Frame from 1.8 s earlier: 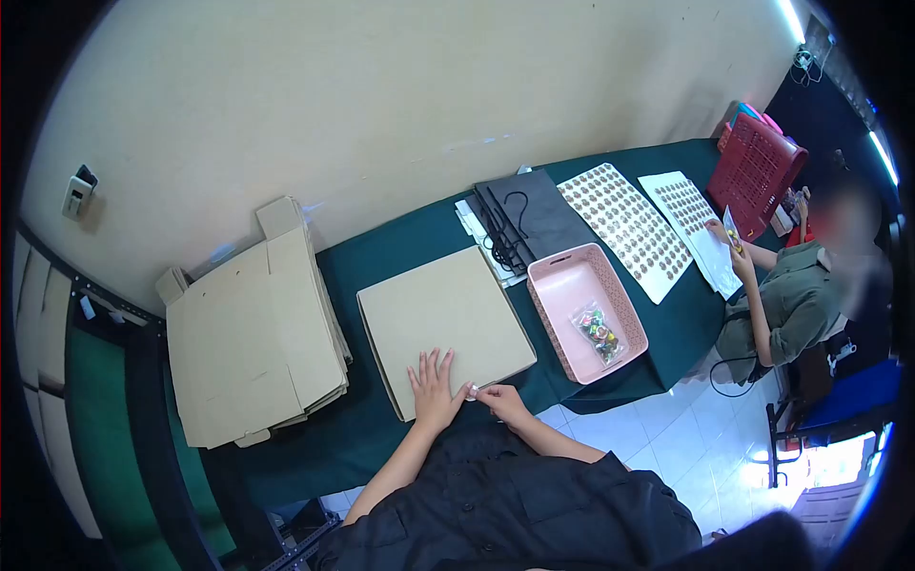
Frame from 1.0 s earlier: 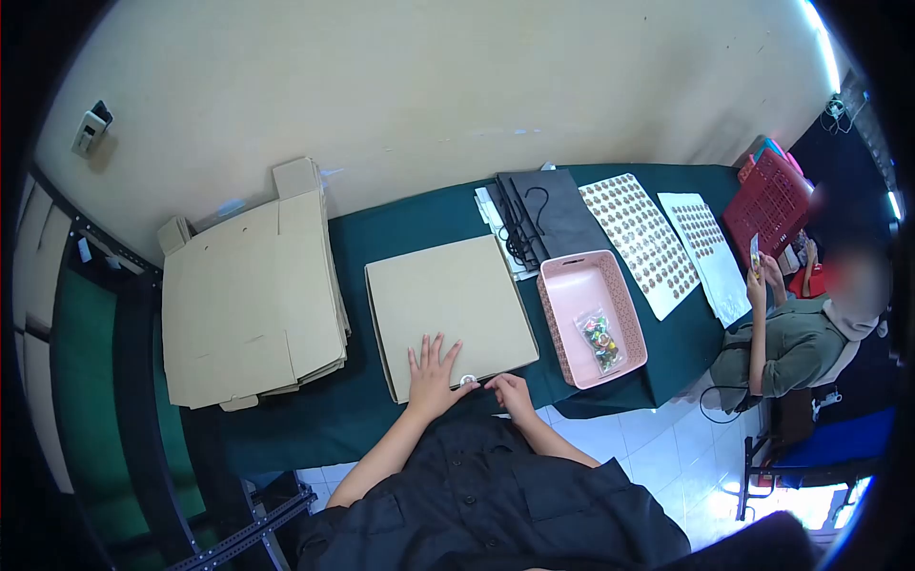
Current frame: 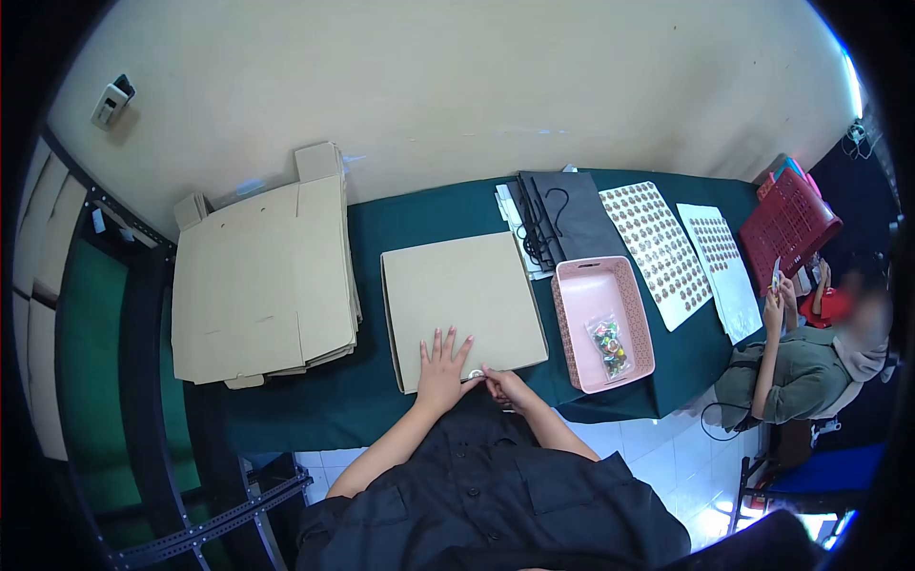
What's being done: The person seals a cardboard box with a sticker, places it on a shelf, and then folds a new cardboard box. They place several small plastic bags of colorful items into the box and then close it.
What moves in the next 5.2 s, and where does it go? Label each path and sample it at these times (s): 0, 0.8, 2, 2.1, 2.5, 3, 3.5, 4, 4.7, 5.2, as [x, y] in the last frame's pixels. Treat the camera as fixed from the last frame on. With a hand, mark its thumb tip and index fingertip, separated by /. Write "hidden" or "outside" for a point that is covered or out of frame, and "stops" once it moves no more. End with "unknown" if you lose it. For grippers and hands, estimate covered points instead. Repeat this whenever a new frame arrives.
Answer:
right hand: [486, 364]/[498, 393] [478, 387]/[477, 386] [485, 382]/[482, 384] stops

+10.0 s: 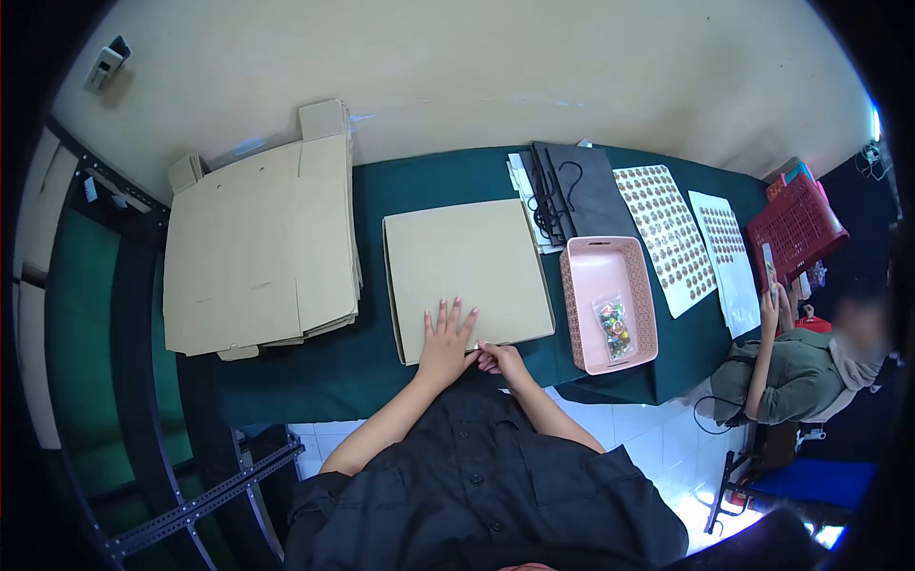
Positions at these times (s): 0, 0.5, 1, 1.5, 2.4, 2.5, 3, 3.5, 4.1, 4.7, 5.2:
closed cardboard box: [467, 278] [467, 278] [467, 278] [466, 276] [458, 405] [447, 426] outside hidden hidden hidden hidden
round sticker: [478, 345] [480, 344] [482, 346] [481, 345] [516, 460] [509, 475] outside hidden hidden hidden hidden
right hand: [483, 342]/[481, 358] [480, 342]/[479, 361] [520, 330]/[515, 349] [539, 320]/[546, 309] [552, 401]/[546, 387] [543, 415]/[536, 400] outside/[420, 547] unknown

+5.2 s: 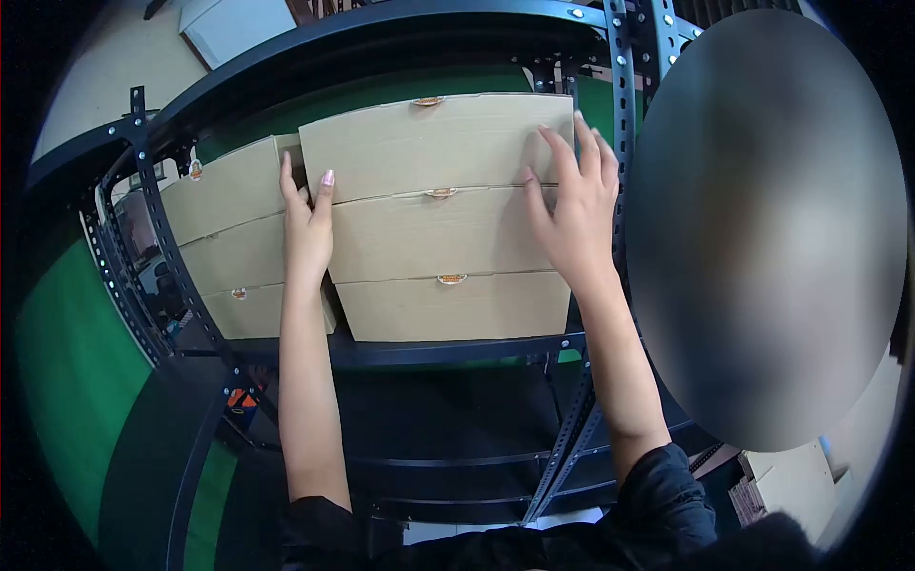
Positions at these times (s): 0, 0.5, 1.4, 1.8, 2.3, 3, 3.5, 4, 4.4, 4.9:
closed cardboard box: [436, 144] [435, 148] [434, 145] [442, 140] [444, 137] [451, 133] [458, 128] [780, 186] stops
left hand: [327, 175]/[286, 158] [313, 179]/[252, 162] [374, 177]/[344, 104] [369, 173]/[346, 108] [312, 152]/[301, 115] [331, 196]/[308, 171] [332, 204]/[333, 190] [336, 256]/[351, 242] [334, 257]/[341, 248] [339, 260]/[347, 252]
right hand: [541, 177]/[549, 134] [465, 234]/[454, 214] [498, 135]/[499, 89] [494, 146]/[503, 94] [502, 143]/[507, 93] [551, 143]/[580, 103] [543, 169]/[573, 148] [555, 231]/[564, 224] [563, 230]/[567, 229] [551, 232]/[558, 231]

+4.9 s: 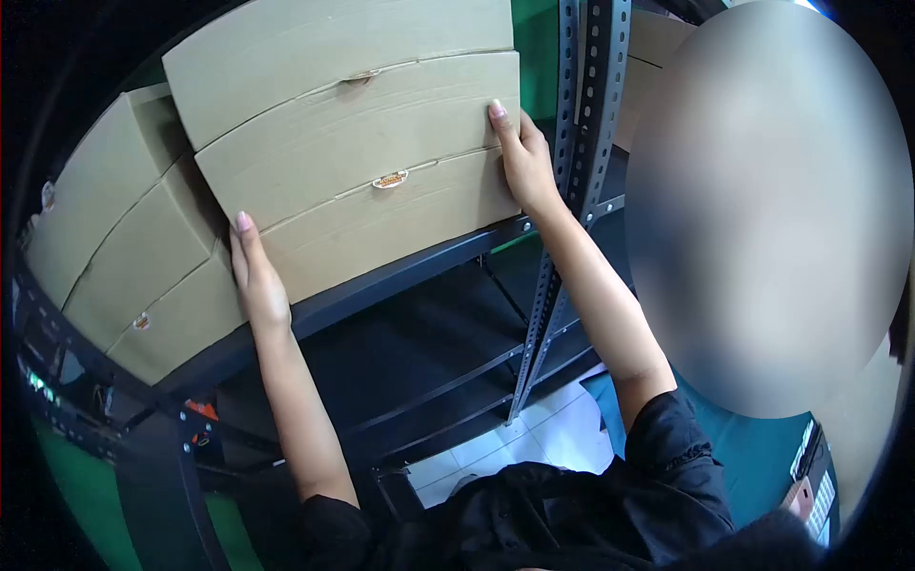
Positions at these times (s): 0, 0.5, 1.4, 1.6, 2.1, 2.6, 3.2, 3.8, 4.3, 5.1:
foldable cardboard box blank: [782, 333] [782, 333] [782, 333] [782, 333] [810, 304] [796, 303] [797, 320] [842, 365] hidden [837, 438]
left hand: [239, 218]/[242, 208] [271, 295]/[235, 261] [687, 351]/[685, 342] [692, 329]/[687, 322] [712, 302]/[699, 303] [717, 302]/[705, 298] [742, 298]/[740, 285] [834, 361]/[834, 350] [812, 428]/[818, 414] [751, 465]/[760, 446]
right hand: [496, 107]/[491, 109] [534, 248]/[563, 183] [774, 485]/[780, 483] [773, 483]/[778, 482] [792, 405]/[784, 409] [786, 390]/[779, 398] [789, 392]/[795, 388] [820, 430]/[819, 425] [820, 492]/[823, 488] [792, 499]/[800, 492]

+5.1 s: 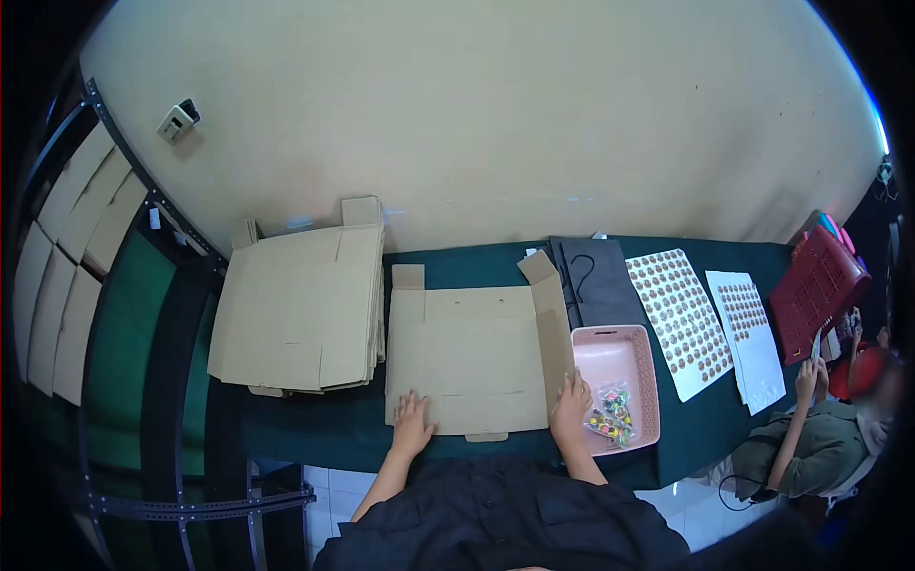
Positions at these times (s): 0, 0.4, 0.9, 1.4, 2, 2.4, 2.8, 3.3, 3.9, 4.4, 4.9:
foldable cardboard box blank: [479, 358] [474, 362] [476, 364] [467, 351] [469, 315] [472, 320] [473, 322] [468, 324] [470, 330] stops
left hand: [435, 426]/[425, 397] [436, 433]/[429, 411] [413, 456]/[422, 450] [412, 458]/[422, 451] [417, 458]/[422, 450] [431, 462]/[429, 457] [428, 462]/[428, 457] [423, 452]/[426, 454] [422, 456]/[392, 421] [407, 442]/[411, 427] [388, 426]/[389, 413]
right hand: [564, 394]/[570, 375] [552, 403]/[560, 395] [580, 389]/[574, 390] [578, 295]/[565, 286] [534, 280]/[544, 257] [546, 292]/[554, 276] [550, 299]/[560, 271] [526, 316]/[530, 284] [531, 408]/[537, 382] [531, 408]/[534, 391] [535, 411]/[540, 392]

